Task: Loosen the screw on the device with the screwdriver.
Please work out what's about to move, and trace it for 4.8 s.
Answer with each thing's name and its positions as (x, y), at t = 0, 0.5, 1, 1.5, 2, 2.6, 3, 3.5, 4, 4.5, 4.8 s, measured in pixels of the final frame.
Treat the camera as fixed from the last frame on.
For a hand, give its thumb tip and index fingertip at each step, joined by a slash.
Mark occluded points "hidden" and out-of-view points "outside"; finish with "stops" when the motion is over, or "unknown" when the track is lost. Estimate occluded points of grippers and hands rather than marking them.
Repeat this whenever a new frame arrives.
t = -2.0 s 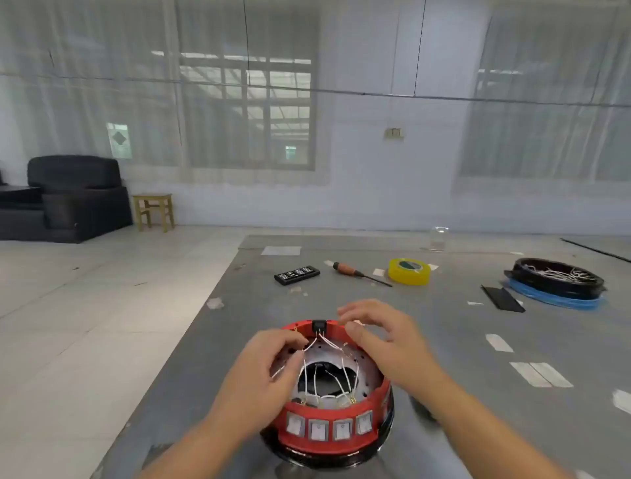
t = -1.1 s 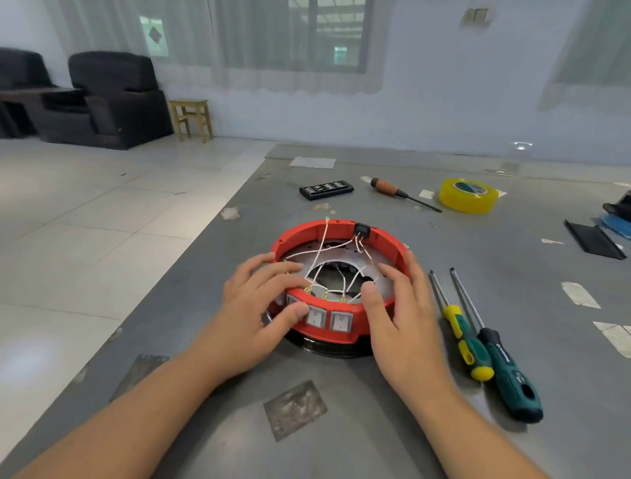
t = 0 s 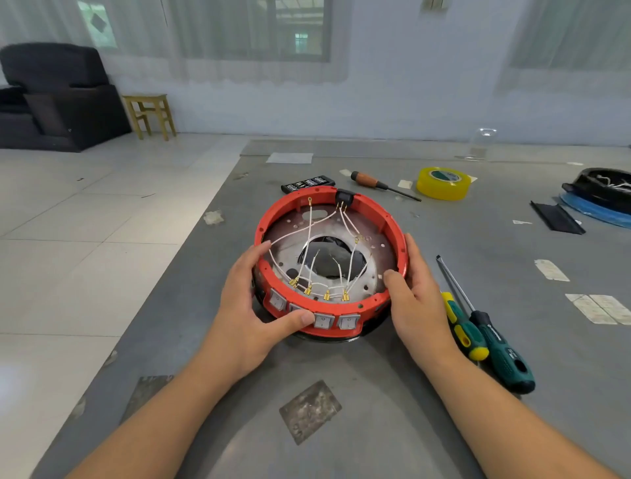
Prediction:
round red and black device with wires: (330, 262) (318, 273) (327, 275) (322, 273) (323, 273) (323, 274) (324, 277) (322, 276) (307, 236) (309, 209) (323, 199)
large teal and black screwdriver: (487, 331) (487, 331) (487, 331) (487, 331) (487, 331) (487, 331) (494, 340) (413, 296) (393, 286) (365, 273) (367, 276)
green and yellow screwdriver: (457, 318) (457, 318) (460, 310) (467, 296) (483, 261) (470, 265) (479, 273) stops
left hand: (313, 319)/(272, 242) (306, 309)/(287, 274) (316, 310)/(306, 273) (337, 319)/(333, 286) (334, 308)/(332, 286) (332, 307)/(327, 290) (318, 311)/(314, 277) (308, 317)/(300, 281) (307, 300)/(284, 272) (315, 270)/(235, 223) (336, 259)/(310, 249)
right hand: (388, 271)/(405, 231) (377, 257)/(386, 233) (421, 301)/(456, 304) (441, 271)/(461, 301) (469, 262)/(488, 273) (475, 257)/(491, 251) (473, 312)/(485, 312) (389, 263)/(391, 276) (358, 233)/(364, 260) (345, 245)/(356, 244) (353, 243)/(364, 245)

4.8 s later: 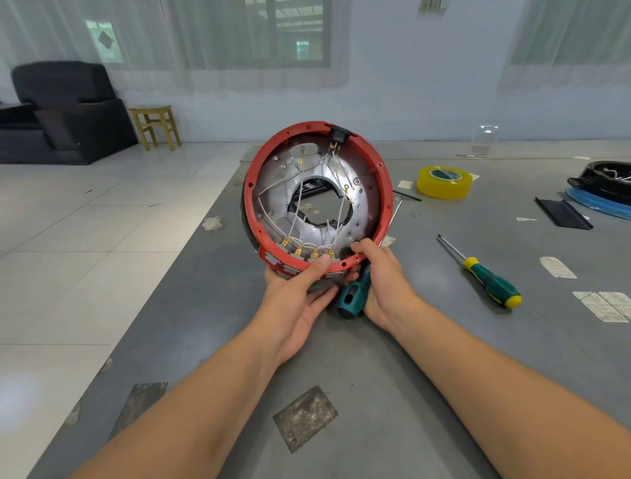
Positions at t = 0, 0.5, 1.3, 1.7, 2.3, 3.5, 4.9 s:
round red and black device with wires: (317, 201) (266, 196) (223, 194) (232, 194) (234, 193) (246, 193) (218, 192)
large teal and black screwdriver: (363, 278) (357, 266) (323, 268) (326, 264) (311, 272) (315, 279) (304, 277)
left hand: (331, 262)/(306, 252) (285, 251)/(253, 244) (249, 241)/(231, 241) (255, 256)/(219, 242) (253, 256)/(214, 239) (258, 259)/(215, 235) (246, 250)/(212, 240)
right hand: (348, 245)/(360, 247) (348, 253)/(345, 248) (332, 284)/(323, 268) (347, 279)/(336, 264) (342, 281)/(327, 267) (347, 281)/(334, 270) (332, 281)/(319, 268)

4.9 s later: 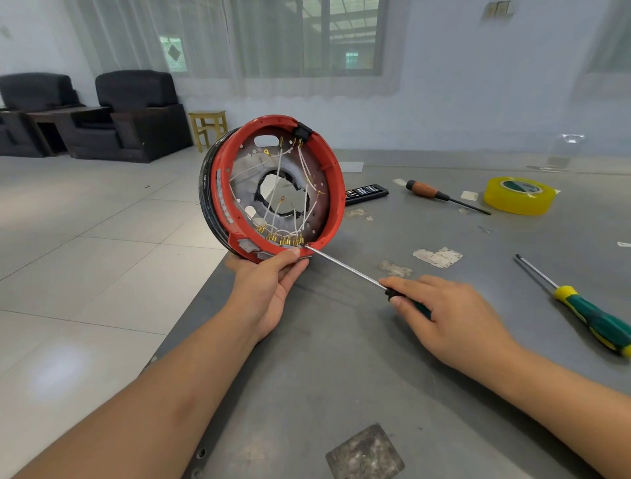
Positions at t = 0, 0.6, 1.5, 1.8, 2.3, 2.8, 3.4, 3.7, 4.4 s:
round red and black device with wires: (274, 190) (277, 188) (277, 189) (295, 189) (313, 193) (315, 192) (312, 192) (311, 191) (301, 190)
large teal and black screwdriver: (394, 294) (385, 317) (385, 308) (411, 287) (412, 297) (412, 297) (413, 298) (411, 298) (399, 291)
left hand: (299, 254)/(263, 239) (301, 254)/(264, 240) (302, 247)/(271, 236) (299, 249)/(273, 235) (297, 254)/(284, 228) (297, 255)/(286, 233) (296, 258)/(287, 240) (295, 258)/(288, 241) (297, 256)/(291, 248)
right hand: (397, 297)/(380, 280) (375, 322)/(359, 296) (379, 309)/(363, 290) (412, 296)/(394, 274) (415, 302)/(394, 285) (416, 301)/(396, 284) (415, 299)/(396, 283) (416, 299)/(395, 283) (403, 296)/(383, 275)

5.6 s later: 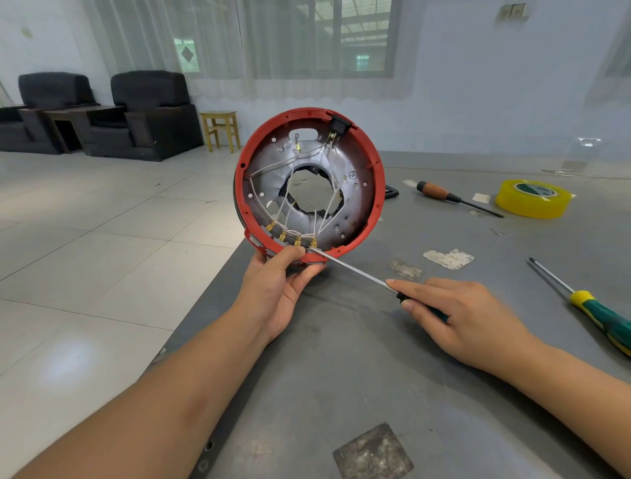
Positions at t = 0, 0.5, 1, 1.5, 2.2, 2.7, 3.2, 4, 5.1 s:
round red and black device with wires: (310, 187) (300, 185) (297, 185) (282, 187) (281, 187) (297, 183) (299, 190) stops
left hand: (305, 253)/(297, 243) (300, 250)/(287, 237) (302, 249)/(279, 234) (298, 249)/(277, 238) (294, 249)/(272, 239) (290, 242)/(284, 239) (294, 258)/(292, 250) (287, 256)/(285, 251) (294, 258)/(275, 245)

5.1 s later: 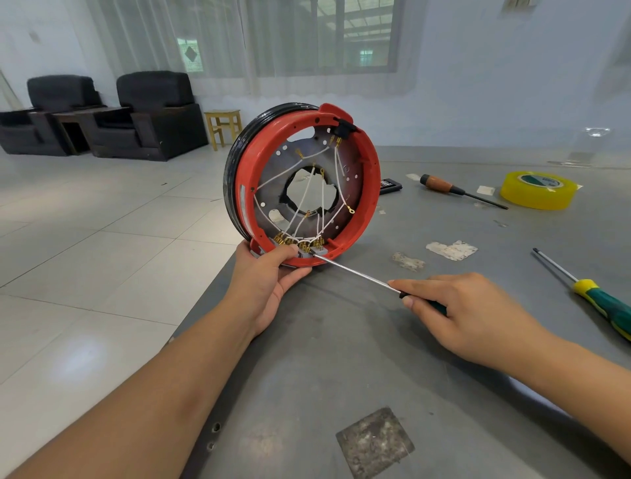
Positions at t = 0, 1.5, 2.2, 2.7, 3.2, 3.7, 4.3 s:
round red and black device with wires: (303, 186) (299, 184) (281, 182) (270, 180) (280, 179) (289, 177) (301, 186)
large teal and black screwdriver: (405, 295) (396, 302) (390, 294) (383, 293) (387, 292) (390, 298) (390, 303)
left hand: (297, 250)/(278, 238) (297, 249)/(270, 234) (287, 243)/(278, 238) (284, 240)/(283, 237) (290, 241)/(288, 238) (286, 229)/(294, 234) (278, 238)/(286, 238)
right hand: (408, 298)/(387, 282) (400, 304)/(376, 284) (397, 300)/(374, 277) (390, 296)/(370, 275) (392, 295)/(373, 273) (395, 299)/(375, 278) (398, 303)/(375, 284)

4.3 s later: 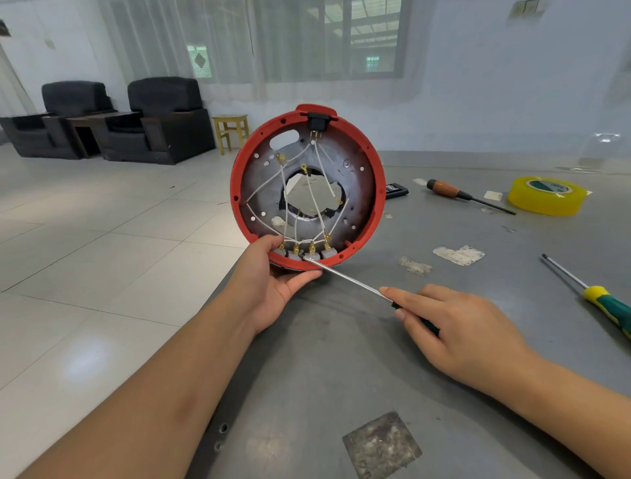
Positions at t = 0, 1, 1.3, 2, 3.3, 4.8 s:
large teal and black screwdriver: (397, 306) (398, 305) (405, 298) (406, 295) (407, 297) (406, 301)
left hand: (286, 241)/(293, 241) (270, 241)/(272, 265) (282, 249)/(283, 262) (294, 220)/(304, 253) (295, 243)/(305, 261) (298, 259)/(306, 262)
right hand: (406, 307)/(382, 288) (406, 307)/(382, 288) (412, 303)/(388, 283) (413, 300)/(391, 278) (414, 298)/(390, 281) (410, 304)/(386, 287)

